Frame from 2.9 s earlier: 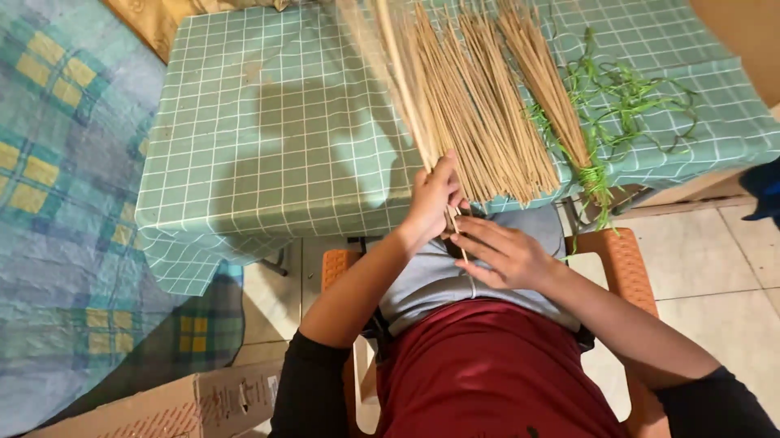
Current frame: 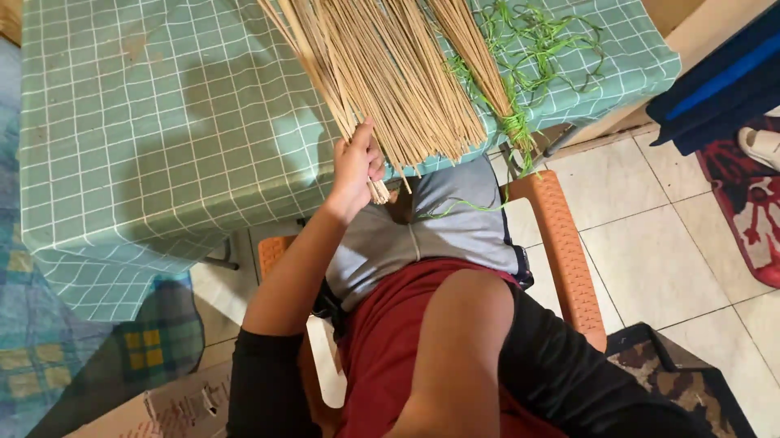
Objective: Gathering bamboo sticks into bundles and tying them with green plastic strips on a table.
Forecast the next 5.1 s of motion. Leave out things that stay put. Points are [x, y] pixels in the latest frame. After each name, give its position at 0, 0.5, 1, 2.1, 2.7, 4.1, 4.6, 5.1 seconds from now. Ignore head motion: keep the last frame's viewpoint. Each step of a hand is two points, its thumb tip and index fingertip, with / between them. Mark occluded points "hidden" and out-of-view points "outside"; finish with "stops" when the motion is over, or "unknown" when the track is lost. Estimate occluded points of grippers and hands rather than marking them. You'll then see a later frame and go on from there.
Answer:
untied bundle of bamboo sticks: [329, 83] [324, 84] [316, 80] [301, 67] [327, 73] [311, 95] [328, 92] [330, 94]
left hand: [370, 116]/[369, 149] [369, 118]/[367, 150] [367, 118]/[361, 150] [365, 120]/[360, 146] [395, 126]/[390, 137] [367, 114]/[362, 152] [375, 122]/[367, 156] [375, 123]/[368, 156]

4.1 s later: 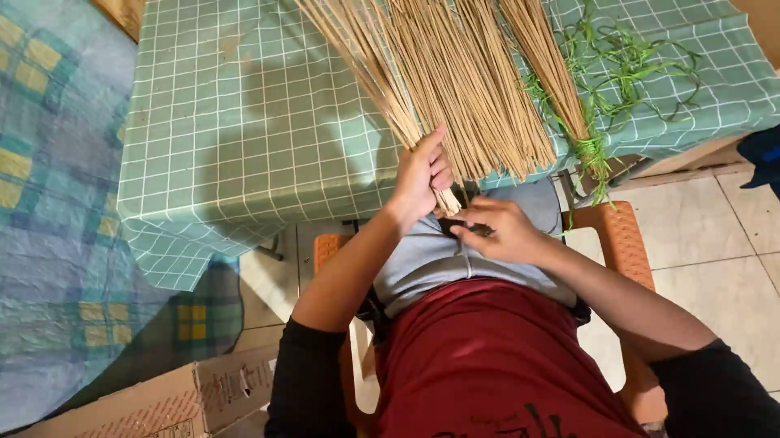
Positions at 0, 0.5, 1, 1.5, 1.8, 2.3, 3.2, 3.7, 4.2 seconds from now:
untied bundle of bamboo sticks: [388, 100] [403, 98] [404, 101] [404, 99] [400, 98] [405, 94] [398, 87] [397, 91] [386, 91]
thin bamboo stick: hidden hidden hidden hidden hidden hidden hidden [472, 89] [401, 88]
left hand: [438, 123]/[427, 160] [444, 131]/[431, 164] [443, 132]/[431, 164] [441, 130]/[439, 160] [447, 131]/[455, 148] [448, 126]/[444, 167] [448, 131]/[436, 166] [441, 124]/[442, 157] [439, 122]/[445, 152]
right hand: [452, 232]/[469, 234] [507, 193]/[512, 156] [508, 177]/[508, 166] [526, 161]/[528, 161] [480, 216]/[484, 216] [459, 225]/[468, 218] [510, 168]/[507, 165] [492, 207]/[492, 204] [458, 228]/[459, 229]

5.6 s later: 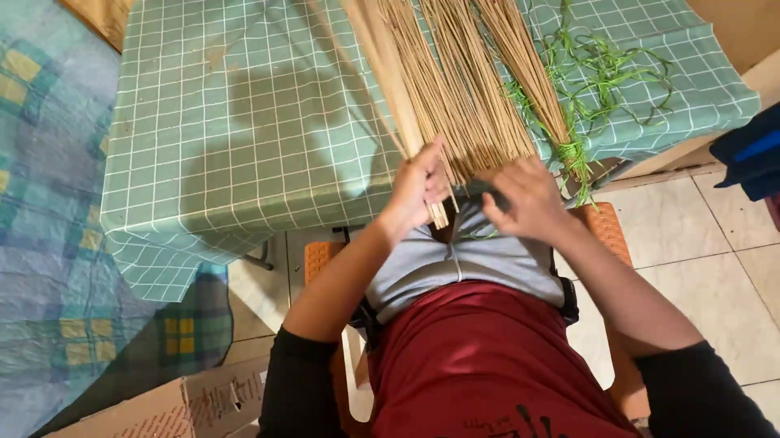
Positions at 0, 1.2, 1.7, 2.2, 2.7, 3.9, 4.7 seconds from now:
untied bundle of bamboo sticks: [400, 103] [377, 106] [389, 108] [389, 110] [401, 106] [407, 105] [411, 107]
left hand: [436, 133]/[429, 170] [418, 125]/[426, 163] [438, 137]/[423, 174] [442, 143]/[426, 178] [433, 135]/[427, 174] [446, 140]/[449, 164] [445, 141]/[436, 177]
right hand: [480, 195]/[480, 182] [445, 228]/[443, 224] [454, 223]/[461, 209] [450, 224]/[457, 207] [453, 224]/[459, 210] [465, 219]/[469, 221] [444, 232]/[454, 208]

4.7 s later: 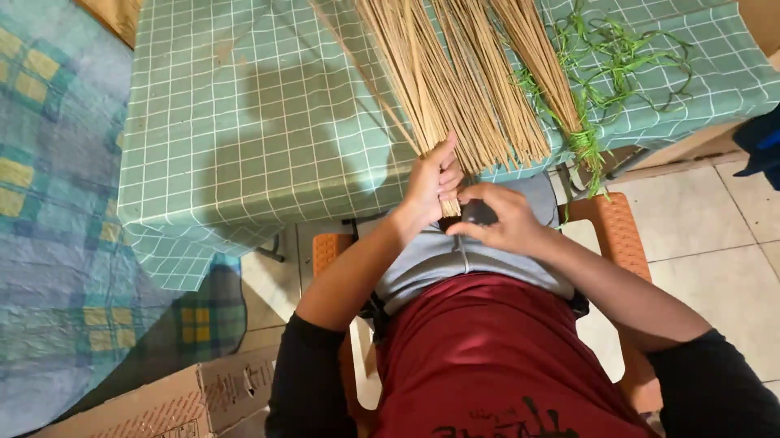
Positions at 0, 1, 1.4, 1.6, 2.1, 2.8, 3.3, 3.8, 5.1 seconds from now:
untied bundle of bamboo sticks: [417, 97] [399, 85] [399, 89] [399, 91] [407, 100] [429, 104] [459, 98] [460, 95] [440, 91]
few thin bamboo sticks: hidden hidden hidden [495, 69] [420, 103] hidden hidden hidden hidden
left hand: [452, 132]/[442, 168] [447, 138]/[434, 159] [449, 140]/[434, 159] [438, 128]/[432, 160] [453, 129]/[444, 165] [475, 149]/[457, 176] [483, 186]/[461, 193] [505, 189]/[483, 186] [425, 120]/[448, 165]
right hand: [451, 224]/[460, 199] [518, 167]/[503, 147] [521, 149]/[515, 142] [519, 165]/[514, 152] [457, 223]/[455, 217] [455, 224]/[474, 220] [473, 161]/[511, 97] [447, 96]/[472, 8] [498, 132]/[486, 98]

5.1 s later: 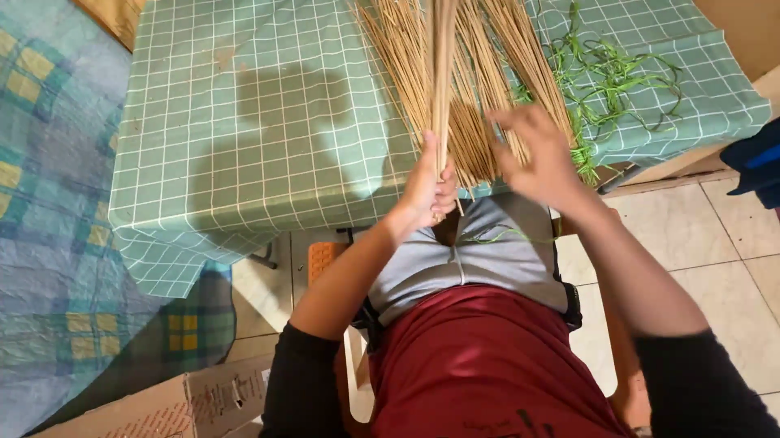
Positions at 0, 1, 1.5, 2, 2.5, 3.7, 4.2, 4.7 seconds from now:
untied bundle of bamboo sticks: [440, 103] [408, 95] [408, 106] [419, 109] [415, 101] [391, 73] [403, 98] [399, 103]
left hand: [424, 132]/[447, 176] [423, 134]/[457, 146] [450, 143]/[443, 171] [457, 151]/[451, 177] [461, 157]/[451, 183] [442, 143]/[441, 171] [439, 138]/[432, 166] [448, 143]/[441, 171]
right hand: [496, 146]/[485, 112] [488, 203]/[490, 196] [444, 234]/[444, 235] [449, 227]/[459, 214] [442, 107]/[433, 90] [448, 240]/[434, 197] [448, 250]/[444, 191] [444, 231]/[450, 192]

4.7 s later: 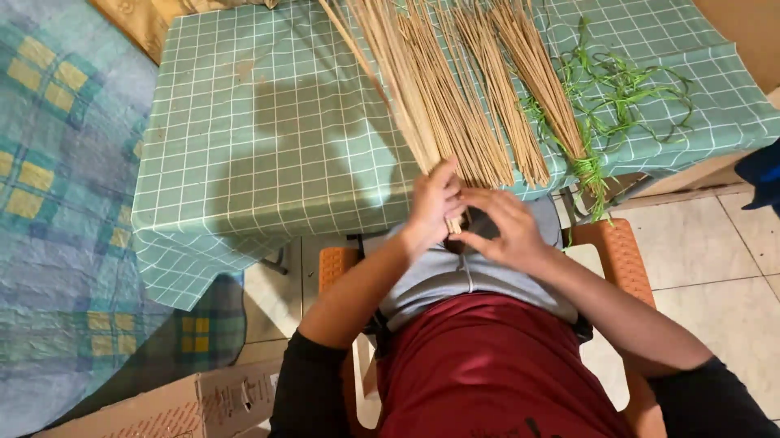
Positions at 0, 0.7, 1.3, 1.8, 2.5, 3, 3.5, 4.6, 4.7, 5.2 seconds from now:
left hand: [457, 151]/[450, 179] [444, 143]/[445, 169] [442, 144]/[441, 167] [442, 143]/[444, 168] [460, 164]/[451, 171] [451, 147]/[447, 176] [447, 148]/[440, 170] [456, 151]/[445, 167] [448, 145]/[440, 171] [460, 152]/[450, 182]
right hand: [452, 237]/[458, 199] [482, 215]/[486, 179] [473, 211]/[465, 203] [488, 206]/[489, 207] [453, 235]/[454, 228] [488, 194]/[494, 181] [521, 179]/[512, 172] [448, 241]/[440, 233] [445, 243]/[440, 230] [456, 237]/[464, 211]

